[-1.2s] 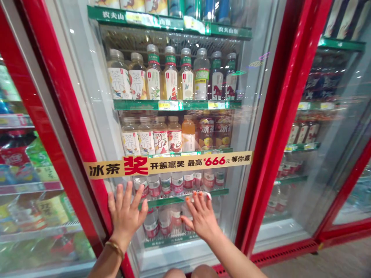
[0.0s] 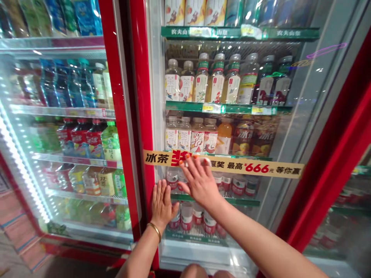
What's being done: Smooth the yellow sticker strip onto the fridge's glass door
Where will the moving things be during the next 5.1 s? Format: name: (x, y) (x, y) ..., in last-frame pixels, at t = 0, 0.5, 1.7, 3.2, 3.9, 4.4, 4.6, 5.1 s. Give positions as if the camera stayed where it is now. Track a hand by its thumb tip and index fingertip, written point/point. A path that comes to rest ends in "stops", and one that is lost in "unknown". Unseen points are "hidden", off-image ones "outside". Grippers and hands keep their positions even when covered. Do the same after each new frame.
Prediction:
white tissue: (194, 163) (195, 176) (283, 201) (273, 160) (280, 157) (282, 146) (252, 139) (194, 135)
left hand: (177, 200)/(168, 187) (176, 201)/(169, 188) (187, 194)/(190, 185) (189, 194)/(190, 184) (194, 166)/(192, 150) (195, 167)/(193, 151) (192, 167)/(192, 151) (200, 166)/(194, 141)
right hand: (181, 184)/(180, 164) (178, 196)/(176, 176) (250, 197)/(280, 191) (236, 166)/(263, 148) (240, 164)/(263, 143) (243, 152)/(268, 131) (220, 145)/(242, 122) (194, 164)/(196, 130)

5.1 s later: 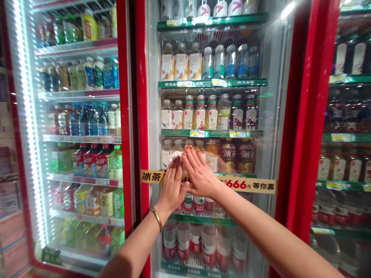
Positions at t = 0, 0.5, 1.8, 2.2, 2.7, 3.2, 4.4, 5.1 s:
white tissue: (180, 157) (182, 179) (191, 200) (189, 191) (190, 201) (201, 212) (195, 170) (209, 213)
left hand: (185, 182)/(179, 161) (185, 178)/(188, 163) (198, 206)/(198, 184) (196, 198)/(189, 176) (195, 203)/(192, 186) (211, 222)/(212, 199) (206, 178)/(198, 160) (216, 224)/(221, 205)
right hand: (181, 181)/(180, 153) (228, 178)/(232, 161) (229, 181)/(234, 165) (230, 181)/(235, 166) (233, 187)/(237, 172) (233, 199)/(238, 184) stops

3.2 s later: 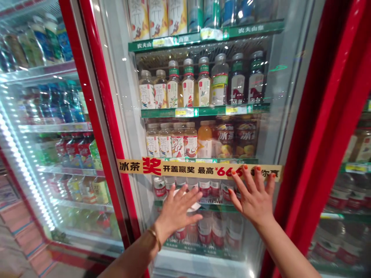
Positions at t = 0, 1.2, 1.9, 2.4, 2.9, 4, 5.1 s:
white tissue: (189, 204) (177, 158) (198, 204) (169, 205) (161, 211) (153, 184) (165, 166)
left hand: (201, 213)/(201, 190) (192, 166)/(180, 146) (207, 215)/(212, 196) (173, 201)/(175, 188) (169, 207)/(168, 195) (164, 185)/(152, 170) (175, 170)/(161, 154)

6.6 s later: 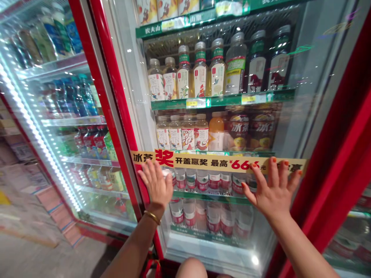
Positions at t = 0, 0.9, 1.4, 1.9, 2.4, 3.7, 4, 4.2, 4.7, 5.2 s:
white tissue: (161, 174) (180, 201) (181, 198) (170, 189) (170, 174) (222, 174) (182, 146) (221, 178) (195, 179) (183, 168)
left hand: (170, 178)/(157, 166) (187, 199)/(184, 188) (187, 197)/(183, 185) (178, 186)/(173, 174) (179, 172)/(172, 155) (229, 176)/(236, 157) (193, 149)/(183, 128) (228, 183)/(237, 166) (199, 179)/(202, 163) (191, 168)/(191, 152)

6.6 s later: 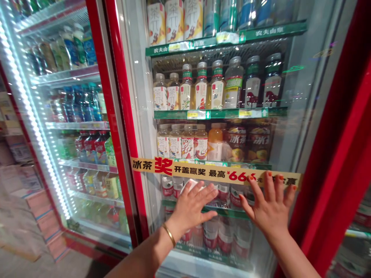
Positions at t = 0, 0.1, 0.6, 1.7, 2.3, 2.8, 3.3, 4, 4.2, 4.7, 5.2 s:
white tissue: (192, 188) (175, 179) (187, 173) (245, 162) (289, 165) (287, 190) (248, 184) (250, 168) (251, 131) (223, 128) (209, 132)
left hand: (212, 205)/(212, 182) (193, 185)/(187, 166) (205, 183)/(203, 163) (211, 194)/(211, 167) (178, 161)/(172, 141) (177, 173)/(174, 157) (178, 174)/(174, 158) (179, 174)/(175, 157) (178, 174)/(174, 158) (163, 171)/(158, 157) (174, 156)/(167, 138)
right hand: (240, 194)/(251, 178) (238, 193)/(250, 178) (236, 192)/(250, 178) (227, 181)/(237, 162) (243, 172)/(284, 159) (231, 191)/(262, 180) (212, 201)/(230, 180) (219, 188)/(226, 165) (213, 158)/(232, 133) (200, 165)/(205, 132) (198, 170)/(190, 141)

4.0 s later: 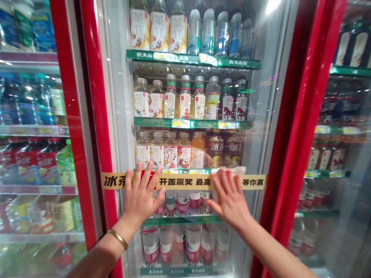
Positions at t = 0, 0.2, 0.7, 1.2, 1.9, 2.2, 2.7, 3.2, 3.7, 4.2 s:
white tissue: (231, 172) (231, 140) (208, 136) (196, 140) (221, 73) (139, 115) (113, 112) (189, 134) (224, 186) (255, 219)
left hand: (163, 185)/(160, 167) (162, 185)/(159, 168) (145, 184)/(140, 168) (159, 166)/(151, 147) (147, 174)/(138, 156) (148, 175)/(133, 157) (145, 177)/(134, 161) (147, 175)/(137, 157) stops
right hand: (204, 194)/(211, 171) (199, 165)/(216, 141) (187, 173)/(193, 140) (186, 178)/(177, 150) (191, 112)/(195, 82) (143, 145)/(125, 131) (120, 143)/(99, 130) (177, 164)/(169, 140) (198, 207)/(207, 186) (221, 223)/(234, 210)

